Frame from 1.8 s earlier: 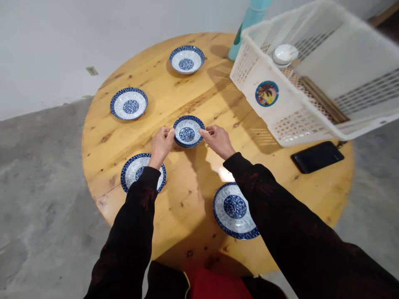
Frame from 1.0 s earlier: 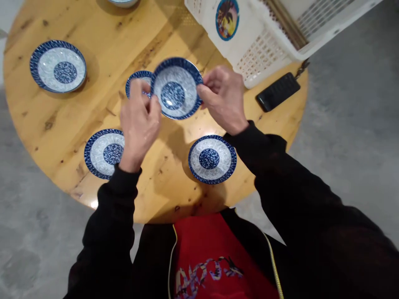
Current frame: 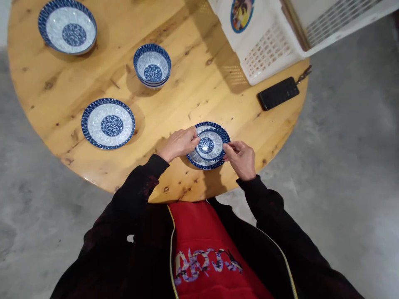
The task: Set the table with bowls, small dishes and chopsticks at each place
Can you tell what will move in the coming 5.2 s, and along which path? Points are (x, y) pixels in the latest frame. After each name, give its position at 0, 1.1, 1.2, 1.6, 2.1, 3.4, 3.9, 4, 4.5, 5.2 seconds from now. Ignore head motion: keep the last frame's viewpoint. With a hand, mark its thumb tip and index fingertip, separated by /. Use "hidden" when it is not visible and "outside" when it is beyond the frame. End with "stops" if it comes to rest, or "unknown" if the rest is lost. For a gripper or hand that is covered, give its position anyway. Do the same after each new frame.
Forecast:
left hand: (196, 139)/(196, 139) (175, 137)/(178, 138) (174, 136)/(178, 138) (171, 137)/(175, 138) (156, 159)/(159, 161) (79, 274)/(88, 263) (11, 253)/(29, 240) (16, 240)/(33, 229) outside/(12, 165) (15, 86)/(30, 94)
right hand: (223, 144)/(226, 147) (221, 154)/(226, 154) (220, 154)/(226, 154) (226, 154)/(229, 156) (203, 187)/(205, 185) (135, 244)/(140, 232) (73, 244)/(85, 232) (72, 235)/(83, 225) (42, 166)/(49, 164) (48, 121)/(62, 124)

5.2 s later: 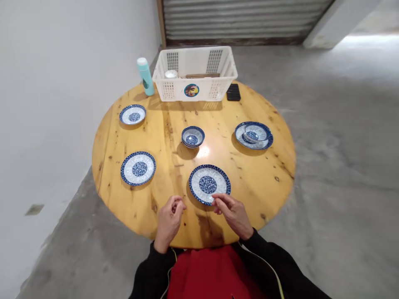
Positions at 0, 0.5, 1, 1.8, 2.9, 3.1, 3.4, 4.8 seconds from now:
blue-and-white patterned bowl: (193, 136) (193, 136) (195, 136) (216, 160) (216, 183) (217, 184) (217, 184) (212, 186)
left hand: (181, 202)/(183, 203) (173, 150)/(174, 154) (185, 133)/(182, 138) (200, 156)/(196, 163) (203, 175)/(203, 177) (203, 176)/(205, 177) (203, 176)/(205, 176) (166, 203)/(166, 206)
right hand: (215, 199)/(212, 199) (209, 152)/(209, 153) (205, 135)/(206, 135) (227, 161)/(228, 161) (227, 188)/(230, 190) (226, 190)/(230, 190) (227, 192)/(231, 192) (201, 230)/(204, 230)

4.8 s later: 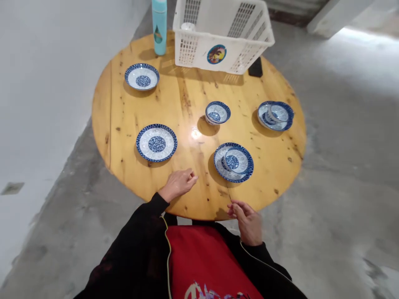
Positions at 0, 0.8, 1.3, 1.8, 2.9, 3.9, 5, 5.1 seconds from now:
blue-and-white patterned bowl: (218, 112) (218, 112) (218, 112) (218, 112) (216, 110) (206, 112) (157, 142) (157, 143)
left hand: (194, 178)/(192, 181) (186, 252)/(187, 255) (174, 265)/(175, 266) (78, 243)/(85, 241) (118, 140)/(120, 145) (141, 110)/(143, 117) (154, 130)/(156, 136) (154, 131)/(156, 136)
right hand: (233, 202)/(232, 202) (229, 244)/(223, 237) (215, 255)/(211, 246) (130, 237)/(132, 233) (217, 118)/(218, 122) (203, 123)/(205, 122) (154, 149)/(160, 155) (155, 149)/(160, 155)

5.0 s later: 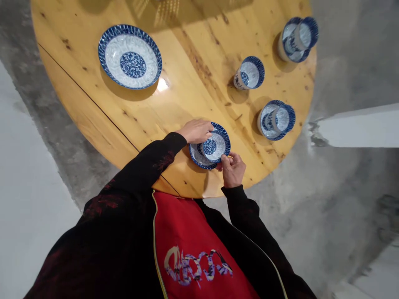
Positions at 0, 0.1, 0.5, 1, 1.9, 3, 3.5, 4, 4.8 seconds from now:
blue-and-white patterned bowl: (250, 73) (250, 73) (250, 73) (250, 73) (250, 73) (250, 73) (250, 73) (217, 66) (139, 48)
left hand: (209, 134)/(208, 137) (209, 135)/(208, 138) (208, 134)/(210, 136) (208, 134)/(211, 135) (210, 132)/(209, 131) (166, 144)/(171, 142) (172, 131)/(176, 130) (181, 123)/(185, 123) (119, 46)/(125, 58)
right hand: (222, 154)/(225, 155) (223, 154)/(225, 155) (224, 157)/(226, 156) (223, 157)/(226, 156) (224, 156)/(226, 157) (235, 165)/(235, 164) (247, 97)/(249, 99) unknown

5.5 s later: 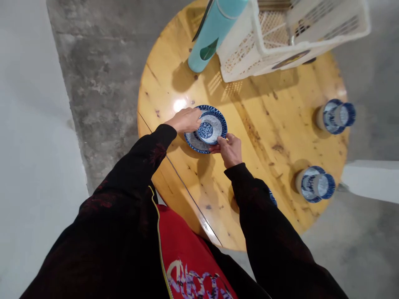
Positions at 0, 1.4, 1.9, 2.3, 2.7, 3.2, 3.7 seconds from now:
left hand: (199, 121)/(199, 123) (198, 120)/(206, 115) (198, 119)/(206, 115) (198, 120)/(207, 115) (198, 119)/(206, 116) (193, 111)/(197, 111) (159, 172)/(161, 167)
right hand: (214, 136)/(220, 137) (218, 140)/(221, 141) (217, 140)/(222, 141) (218, 140)/(221, 141) (217, 140)/(221, 142) (230, 145)/(230, 149) (219, 223)/(211, 217)

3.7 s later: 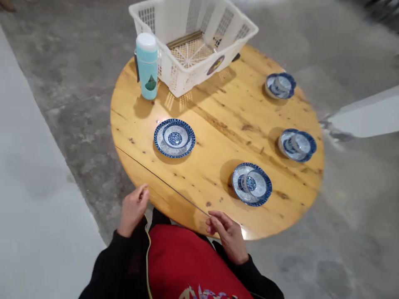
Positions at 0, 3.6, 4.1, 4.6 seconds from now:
left hand: (148, 191)/(150, 187) (323, 29)/(315, 32) (289, 18)/(282, 22) (268, 16)/(260, 23)

